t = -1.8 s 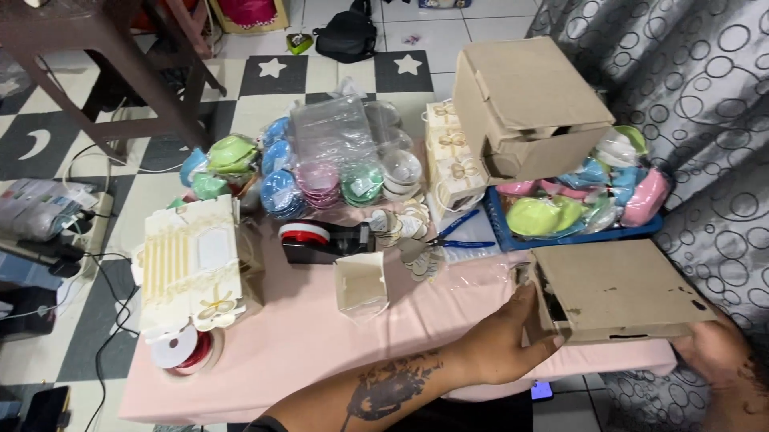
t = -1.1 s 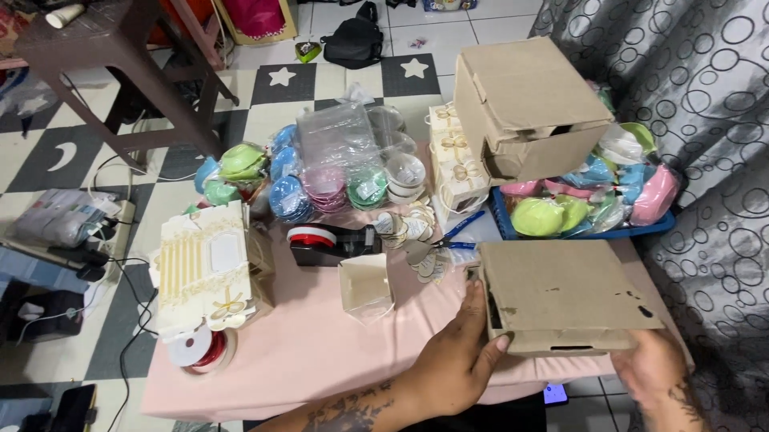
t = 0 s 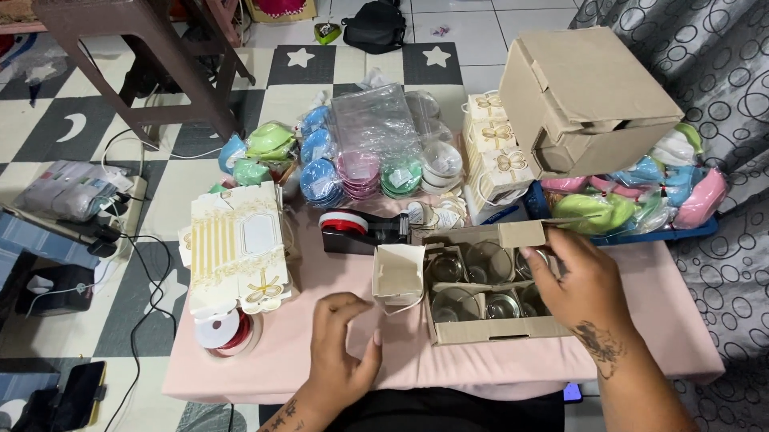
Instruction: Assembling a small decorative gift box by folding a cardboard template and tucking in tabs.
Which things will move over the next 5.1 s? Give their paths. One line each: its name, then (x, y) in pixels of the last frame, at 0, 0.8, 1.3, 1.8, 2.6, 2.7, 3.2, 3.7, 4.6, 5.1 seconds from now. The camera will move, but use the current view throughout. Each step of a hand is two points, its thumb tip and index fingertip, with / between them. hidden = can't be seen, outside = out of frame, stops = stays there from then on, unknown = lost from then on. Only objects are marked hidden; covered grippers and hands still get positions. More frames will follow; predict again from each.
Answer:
flat brown cardboard carton of glasses: (499, 288) (488, 288) (480, 292) stops
small cream and gold gift box: (398, 276) (384, 268) (388, 271) (398, 272) (407, 279) (402, 281) (385, 292) (388, 290) (409, 261) (408, 261)
clear drinking glass: (532, 264) (499, 268) (519, 271) (483, 251) (428, 263) (413, 258) (375, 263) (381, 277) (396, 274) (391, 278)
left hand: (379, 332)/(369, 304) (391, 289)/(367, 238) (391, 293)/(368, 238) (401, 301)/(371, 236) (392, 308)/(383, 234) (386, 298)/(383, 236) (374, 272)/(385, 240) (374, 271)/(386, 242) (369, 272)/(363, 228) (370, 279)/(364, 233)
right hand: (528, 254)/(543, 251) (533, 263)/(534, 280) (563, 239)/(555, 228) (514, 241)/(485, 208) (435, 291)/(412, 228) (422, 289)/(408, 234) (399, 253)/(399, 254) (393, 280)/(395, 280) (420, 263)/(407, 259) (415, 262)/(406, 252)

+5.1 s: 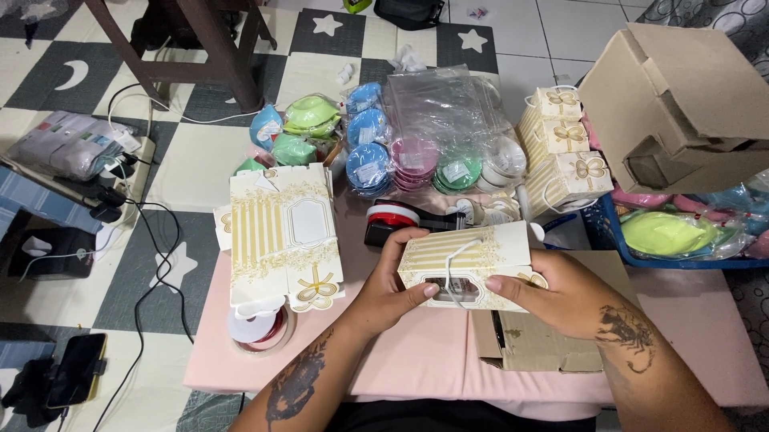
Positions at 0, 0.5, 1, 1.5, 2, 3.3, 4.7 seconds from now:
small cream and gold gift box: (466, 268) (447, 291) (432, 308) (433, 304) (432, 304) (422, 305) (426, 311)
clear drinking glass: (457, 288) hidden hidden hidden hidden hidden (421, 316)
left hand: (433, 287)/(423, 233) (435, 352)/(424, 277) (419, 346)/(411, 285) (414, 340)/(406, 285) (411, 343)/(407, 286) (410, 339)/(399, 281) (397, 314)/(402, 292)
right hand: (493, 275)/(475, 260) (467, 310)/(463, 314) (443, 355)/(444, 347) (439, 340)/(431, 324) (455, 333)/(440, 325) (445, 304)/(419, 288) (434, 351)/(460, 300)

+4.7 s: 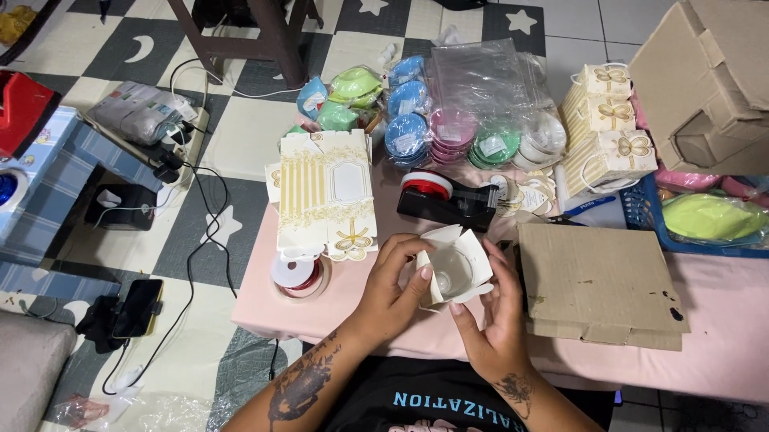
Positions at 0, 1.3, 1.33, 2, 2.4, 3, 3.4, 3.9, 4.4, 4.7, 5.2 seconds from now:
small cream and gold gift box: (454, 268) (448, 275) (447, 275) (453, 272) (456, 282) (453, 287) (454, 294) (454, 291) (450, 286) stops
left hand: (427, 267)/(433, 249) (431, 269)/(436, 240) (431, 268)/(435, 239) (459, 238)/(456, 230) (457, 255)/(434, 238) (464, 308)/(471, 307) (472, 333)/(473, 317) (461, 329)/(476, 311) (461, 320)/(470, 279) (462, 296)/(471, 259) (481, 348)/(454, 291)
right hand: (459, 305)/(488, 260) (443, 307)/(445, 287) (445, 307)/(449, 283) (463, 318)/(494, 262) (461, 321)/(487, 268) (470, 322)/(488, 273) (475, 329)/(489, 275) (472, 330)/(482, 278) (462, 319)/(477, 277) (461, 317)/(474, 279) (473, 322)/(460, 280)

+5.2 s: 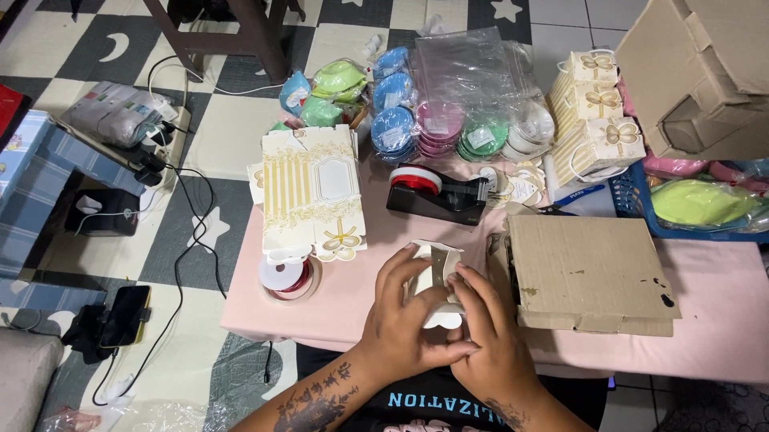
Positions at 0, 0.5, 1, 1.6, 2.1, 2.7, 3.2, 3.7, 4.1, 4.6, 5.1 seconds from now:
small cream and gold gift box: (435, 282) (438, 266) (437, 255) (435, 257) (434, 259) (441, 259) (436, 257) (439, 256) (436, 256) (438, 262) (440, 265)
left hand: (473, 346)/(445, 289) (452, 296)/(419, 259) (436, 286)/(431, 248) (444, 287)/(442, 279) (444, 283)/(442, 285) (448, 284)/(444, 281) (440, 281)/(430, 275) (443, 283)/(434, 279) (438, 294)/(395, 264) (440, 306)/(413, 241) (438, 306)/(434, 268)
right hand: (465, 319)/(451, 277) (481, 286)/(458, 271) (450, 270)/(453, 274) (445, 269)/(448, 275) (444, 267)/(457, 278) (469, 273)/(465, 269) (447, 277)/(450, 275) (451, 277)/(458, 281) (453, 280)/(454, 267) (441, 314)/(444, 281) (452, 307)/(453, 281)

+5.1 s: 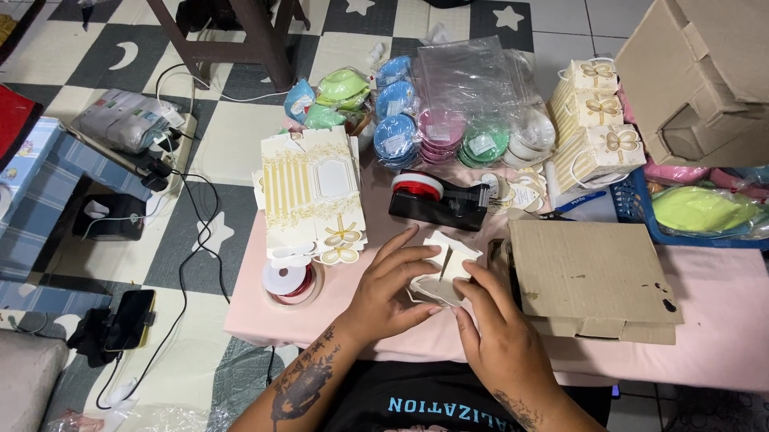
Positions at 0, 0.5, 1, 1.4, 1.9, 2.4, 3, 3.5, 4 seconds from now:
small cream and gold gift box: (443, 269) (446, 274) (442, 276) (445, 276) (445, 278) (448, 294) (448, 292) (448, 291) (442, 270)
left hand: (441, 309)/(437, 272) (440, 307)/(441, 280) (410, 260)/(428, 237) (434, 263)/(447, 248) (436, 258)/(448, 245) (447, 285)/(448, 253) (431, 268)/(450, 248) (455, 312)/(445, 257) (455, 302)/(433, 245)
right hand: (455, 311)/(456, 284) (466, 311)/(457, 287) (460, 313)/(457, 292) (460, 313)/(456, 284) (453, 318)/(455, 288) (443, 271)/(430, 255) (439, 262)/(426, 260) (444, 274)/(430, 273) (454, 291)/(435, 234)

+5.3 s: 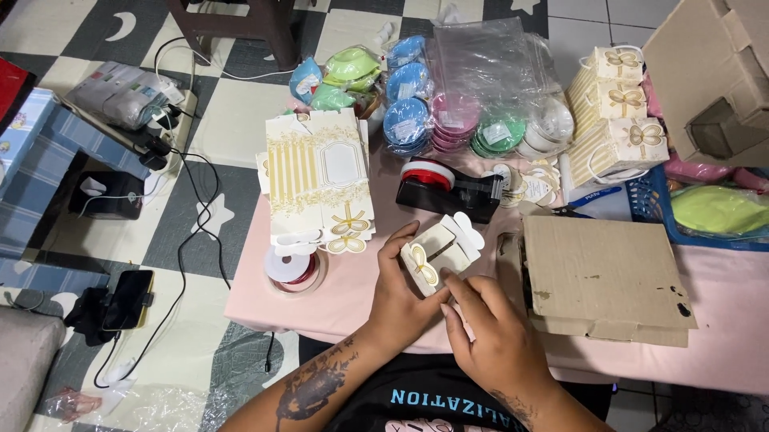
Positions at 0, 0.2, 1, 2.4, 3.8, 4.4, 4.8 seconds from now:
small cream and gold gift box: (441, 254) (447, 258) (441, 262) (442, 263) (444, 272) (439, 270) (441, 277)
left hand: (450, 280)/(413, 239) (443, 300)/(423, 249) (426, 281)/(426, 290) (434, 253)/(438, 236) (437, 252)/(440, 241) (442, 297)/(424, 245) (444, 299)/(421, 259)
right hand: (449, 308)/(447, 275) (444, 310)/(454, 275) (462, 291)/(465, 296) (457, 258)/(464, 241) (456, 255)/(455, 242) (456, 291)/(465, 261) (464, 282)/(466, 268)

